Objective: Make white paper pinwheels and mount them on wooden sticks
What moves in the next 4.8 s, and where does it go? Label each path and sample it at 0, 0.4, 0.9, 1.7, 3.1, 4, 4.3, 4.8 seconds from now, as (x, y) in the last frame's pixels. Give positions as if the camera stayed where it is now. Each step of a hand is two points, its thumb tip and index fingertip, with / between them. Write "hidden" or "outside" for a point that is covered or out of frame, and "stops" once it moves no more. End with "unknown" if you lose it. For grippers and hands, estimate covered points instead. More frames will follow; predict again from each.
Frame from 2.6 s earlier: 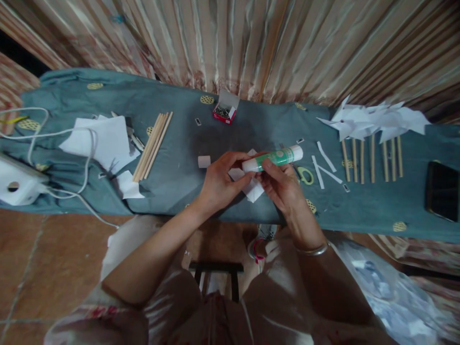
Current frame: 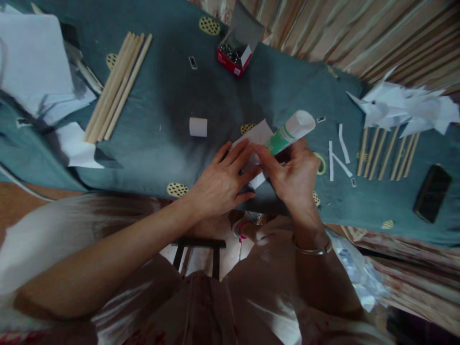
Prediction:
green and white glue stick: (287, 133) (289, 136) (295, 135) (294, 131) (297, 137) (291, 137) (292, 138) (339, 129)
white pinwheel paper square: (254, 153) (254, 153) (256, 153) (255, 152) (257, 154) (256, 153) (256, 153) (274, 154)
left hand: (254, 195)/(259, 172) (254, 195)/(259, 174) (254, 195)/(261, 172) (253, 195)/(260, 171) (252, 195)/(262, 171) (253, 195)/(261, 171) (252, 195)/(262, 171) (251, 188)/(261, 158)
right hand: (255, 146)/(268, 150) (257, 149)/(269, 152) (262, 147)/(272, 153) (260, 142)/(271, 149) (264, 147)/(274, 153) (258, 149)/(267, 155) (259, 151)/(270, 156) (331, 116)/(314, 132)

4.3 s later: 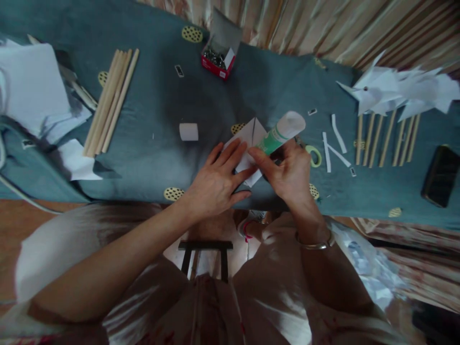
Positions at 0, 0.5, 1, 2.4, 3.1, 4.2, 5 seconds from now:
green and white glue stick: (281, 133) (325, 120) (312, 119) (272, 130) (235, 121) (199, 113) (199, 113)
white glue stick cap: (189, 131) (189, 131) (193, 132) (231, 137) (205, 134) (170, 127) (170, 127)
white pinwheel paper square: (248, 151) (263, 151) (262, 156) (262, 156) (262, 156) (257, 149) (254, 163)
left hand: (249, 193)/(257, 168) (246, 186)/(254, 156) (198, 140)/(200, 126) (235, 150)/(235, 130) (216, 140)/(213, 127) (236, 176)/(244, 169) (243, 192)/(251, 182)
right hand: (250, 149)/(263, 154) (317, 108)/(303, 125) (310, 108)/(299, 122) (259, 128)/(255, 134) (259, 122)/(253, 135) (267, 174)/(255, 164) (256, 183)/(254, 186)

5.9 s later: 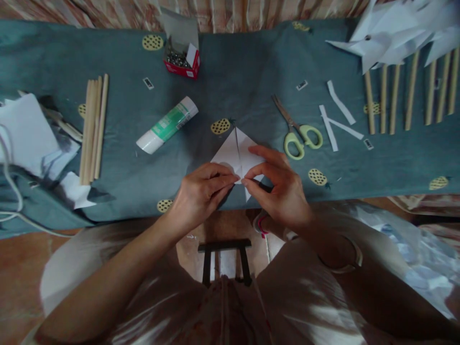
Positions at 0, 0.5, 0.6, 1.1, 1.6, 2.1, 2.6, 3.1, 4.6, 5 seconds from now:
white pinwheel paper square: (239, 163) (238, 163) (238, 163) (237, 162) (239, 162) (235, 160) (233, 160) (239, 161) (247, 175) (248, 174)
left hand: (232, 185)/(241, 182) (232, 184)/(242, 181) (232, 183)/(242, 181) (232, 185)/(241, 181) (235, 186)/(241, 181) (218, 178)/(226, 168) (243, 191)/(243, 185) (244, 187)/(239, 187) (241, 203)/(252, 197) (242, 200)/(250, 194)
right hand: (246, 180)/(246, 183) (248, 178)/(241, 176) (250, 177)/(238, 173) (250, 178)/(232, 173) (265, 168)/(246, 154) (262, 167)/(248, 157) (261, 168)/(246, 158) (277, 166)/(260, 158) (253, 189)/(252, 195) (254, 188)/(254, 188)

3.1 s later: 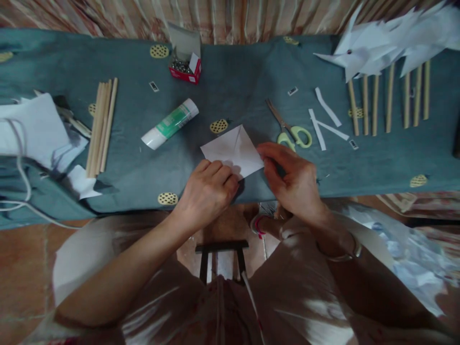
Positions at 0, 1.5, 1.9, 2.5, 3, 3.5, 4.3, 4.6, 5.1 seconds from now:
white pinwheel paper square: (234, 156) (242, 169) (242, 168) (242, 169) (241, 167) (240, 166) (238, 164) (245, 168) (236, 167)
left hand: (239, 181)/(236, 182) (236, 195)/(246, 190) (237, 193)/(245, 188) (236, 189)/(245, 186) (236, 188)/(244, 186) (235, 188)/(243, 186) (234, 189)/(240, 185) (233, 189)/(238, 182) (239, 195)/(241, 184)
right hand: (269, 161)/(254, 154) (248, 184)/(247, 188) (249, 182)/(249, 182) (256, 179)/(244, 183) (255, 183)/(237, 180) (253, 183)/(234, 183) (250, 180)/(236, 179) (269, 172)/(252, 155) (263, 174)/(247, 168)

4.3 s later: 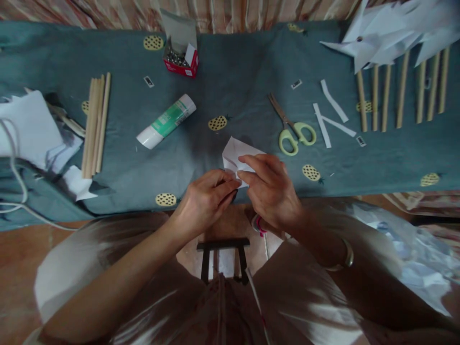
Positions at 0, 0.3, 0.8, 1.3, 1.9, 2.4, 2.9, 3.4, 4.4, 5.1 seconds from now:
white pinwheel paper square: (238, 163) (245, 168) (235, 166) (235, 167) (239, 174) (238, 173) (238, 173) (237, 172) (237, 169) (242, 172)
left hand: (234, 189)/(240, 185) (233, 189)/(237, 182) (239, 195)/(241, 185) (238, 193)/(239, 193) (238, 204)/(242, 199) (238, 203)/(246, 195) (238, 201)/(246, 193) (239, 202)/(245, 194) (239, 202)/(242, 196) (230, 195)/(238, 189)
right hand: (251, 180)/(235, 179) (270, 171)/(253, 154) (264, 174)/(247, 167) (272, 178)/(250, 170) (252, 184)/(249, 190) (250, 180)/(247, 186) (249, 180)/(247, 186) (247, 179)/(240, 181) (248, 184)/(234, 181) (254, 162)/(245, 155)

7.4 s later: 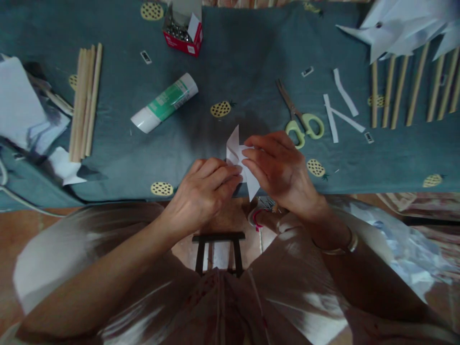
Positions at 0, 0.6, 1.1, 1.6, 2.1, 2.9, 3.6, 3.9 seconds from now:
left hand: (236, 188)/(243, 182) (236, 188)/(242, 183) (239, 187)/(242, 180) (240, 185)/(242, 181) (236, 183)/(239, 181) (223, 175)/(234, 169) (236, 185)/(236, 184) (228, 189)/(231, 187)
right hand: (246, 160)/(238, 160) (245, 158)/(243, 148) (243, 157)/(239, 144) (244, 158)/(241, 143) (251, 149)/(248, 149) (274, 162)/(260, 160) (275, 174)/(261, 167) (258, 190)/(254, 180)

